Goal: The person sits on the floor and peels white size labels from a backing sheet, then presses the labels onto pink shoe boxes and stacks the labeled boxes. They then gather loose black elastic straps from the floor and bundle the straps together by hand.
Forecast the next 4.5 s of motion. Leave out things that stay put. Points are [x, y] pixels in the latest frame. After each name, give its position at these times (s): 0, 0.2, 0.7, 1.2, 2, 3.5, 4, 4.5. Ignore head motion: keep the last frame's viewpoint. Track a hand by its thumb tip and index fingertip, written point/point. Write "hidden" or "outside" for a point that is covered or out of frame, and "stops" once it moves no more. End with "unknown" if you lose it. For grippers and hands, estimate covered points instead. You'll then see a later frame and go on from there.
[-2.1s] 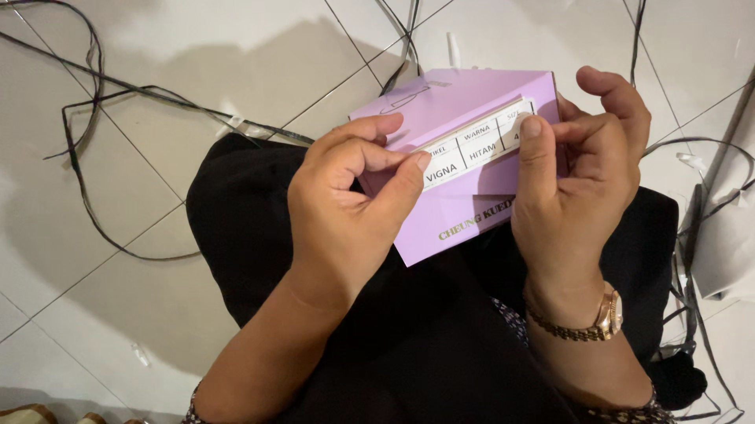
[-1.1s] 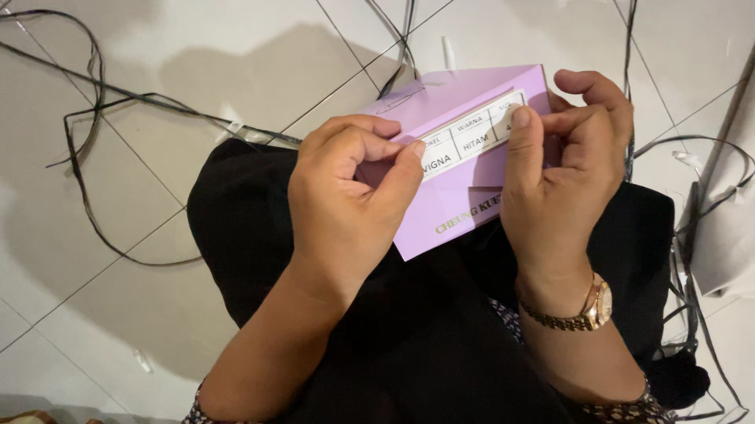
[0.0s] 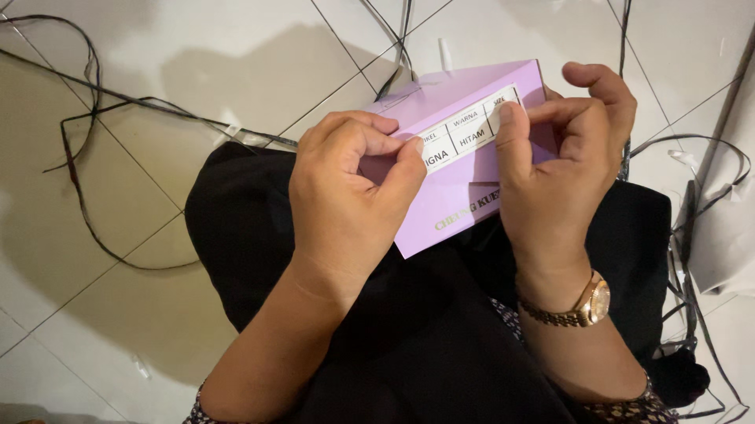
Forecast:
pink shoe box: [454, 155] [456, 157] [460, 155] [455, 145] [415, 168] hidden hidden hidden
white size label: [465, 132] [466, 134] [468, 131] [460, 120] [417, 151] hidden hidden hidden
left hand: [417, 149]/[396, 153] [420, 150]/[399, 154] [421, 147]/[401, 153] [380, 131]/[339, 119] [408, 192]/[358, 103] [385, 93]/[347, 74] [385, 95]/[348, 80] [374, 84]/[339, 73]
right hand: [508, 109]/[547, 117] [531, 98]/[583, 85] [536, 76]/[559, 70] [401, 267]/[438, 105] [473, 215]/[428, 118] unknown

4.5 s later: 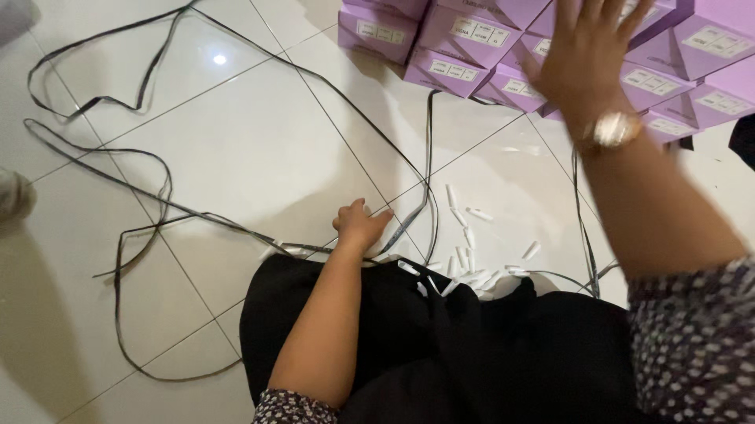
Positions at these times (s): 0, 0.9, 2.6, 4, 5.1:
bunch of black elastic straps: [189, 212] [189, 212] [189, 212] [408, 210] [353, 151]
left hand: [392, 213]/[360, 200] [489, 281]/[497, 273] [194, 358]/[151, 365] [656, 323]/[685, 305] [460, 264]/[475, 254]
right hand: [516, 95]/[546, 6] [497, 301]/[495, 258] unknown

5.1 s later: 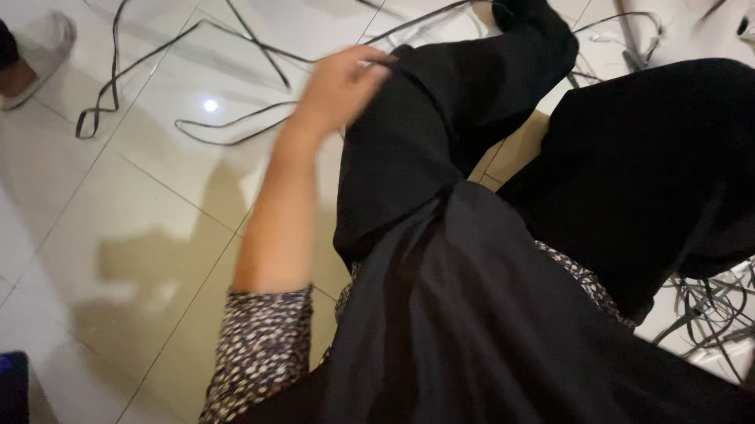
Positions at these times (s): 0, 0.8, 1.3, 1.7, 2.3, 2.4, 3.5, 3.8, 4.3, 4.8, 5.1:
bunch of black elastic straps: [271, 59] [270, 70] [304, 48] [314, 59] [302, 67] [305, 78] [406, 46] [400, 53] [433, 48] [433, 100] [426, 105]
left hand: [377, 71]/[387, 54] [413, 12]/[424, 34] [429, 142]/[441, 154] [405, 71]/[412, 86] [411, 151]/[407, 152] [371, 114]/[370, 116] [491, 88]/[488, 83] [312, 27]/[268, 22] [472, 34]/[466, 57] [267, 52]/[234, 55] [345, 25]/[341, 23]

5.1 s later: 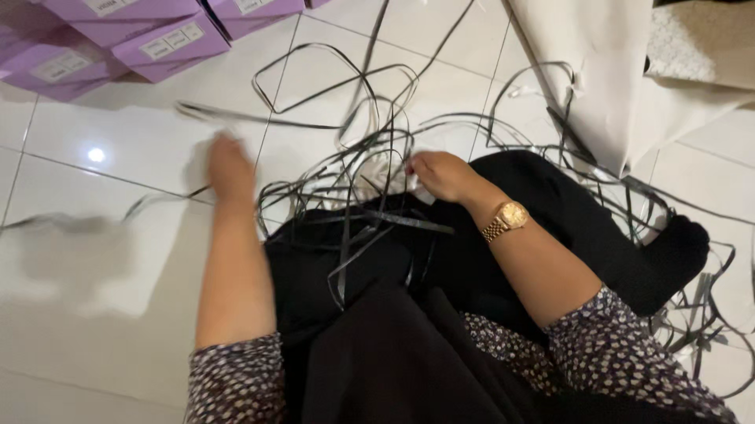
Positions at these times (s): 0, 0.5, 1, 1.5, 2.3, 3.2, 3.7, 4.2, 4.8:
bunch of black elastic straps: [360, 165] [364, 164] [350, 174] [345, 177] [346, 171] [346, 172] [339, 172] [343, 177] [339, 169]
left hand: [240, 132]/[234, 128] [343, 184]/[336, 171] [361, 195]/[360, 195] [279, 165]/[296, 165] [308, 147]/[324, 143] [304, 146]/[328, 147] [266, 145]/[290, 138] [330, 169]/[344, 176] [319, 164]/[328, 150]
right hand: [416, 163]/[409, 164] [470, 112]/[464, 97] [389, 184]/[387, 135] [361, 114]/[351, 126] [342, 152]/[341, 161] [344, 137]/[342, 150] [342, 151]/[344, 160] [340, 186]/[341, 177] [333, 200]/[334, 196]

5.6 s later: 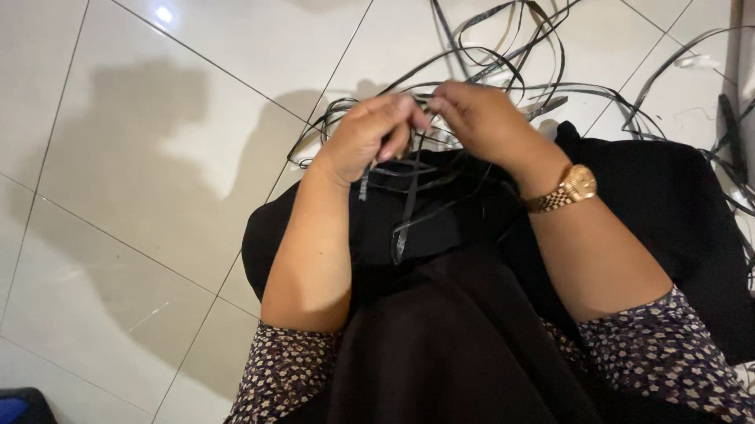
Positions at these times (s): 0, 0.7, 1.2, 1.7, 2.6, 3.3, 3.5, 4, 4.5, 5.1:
bunch of black elastic straps: [425, 112] [427, 116] [429, 109] [420, 104] [425, 103] [412, 110] [392, 94] [405, 84] [373, 40] [381, 41]
left hand: [409, 95]/[427, 128] [420, 117]/[431, 138] [407, 96]/[424, 123] [390, 80]/[401, 93] [407, 92]/[419, 100] [283, 61]/[287, 61] [318, 78]/[303, 77] [379, 120]/[363, 85] [336, 34]/[336, 46] [362, 51]/[363, 56]
right hand: [428, 106]/[431, 110] [429, 101]/[430, 95] [427, 120]/[406, 103] [443, 87]/[434, 101] [443, 80]/[440, 111] [504, 41]/[522, 17] [461, 131]/[504, 62] [465, 120]/[460, 64] [692, 291]/[737, 309] [672, 351]/[702, 381]

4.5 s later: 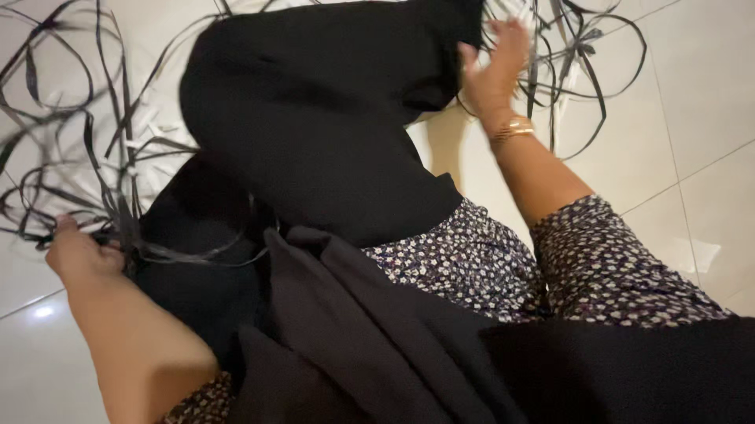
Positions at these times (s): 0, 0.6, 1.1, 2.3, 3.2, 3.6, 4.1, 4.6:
bunch of black elastic straps: [88, 177] [79, 174] [78, 180] [63, 112] [70, 228] [82, 158] [61, 138] [76, 73]
left hand: [54, 207]/[73, 211] [75, 196]/[85, 196] [85, 198]/[95, 201] [50, 160]/[65, 152] outside [123, 116]/[144, 120] outside [13, 25]/[26, 32]
right hand: [466, 43]/[494, 17] [529, 84]/[567, 74] [476, 39]/outside outside [257, 115]/[225, 37] [164, 161]/[139, 146] [216, 19]/outside [283, 63]/[273, 52]

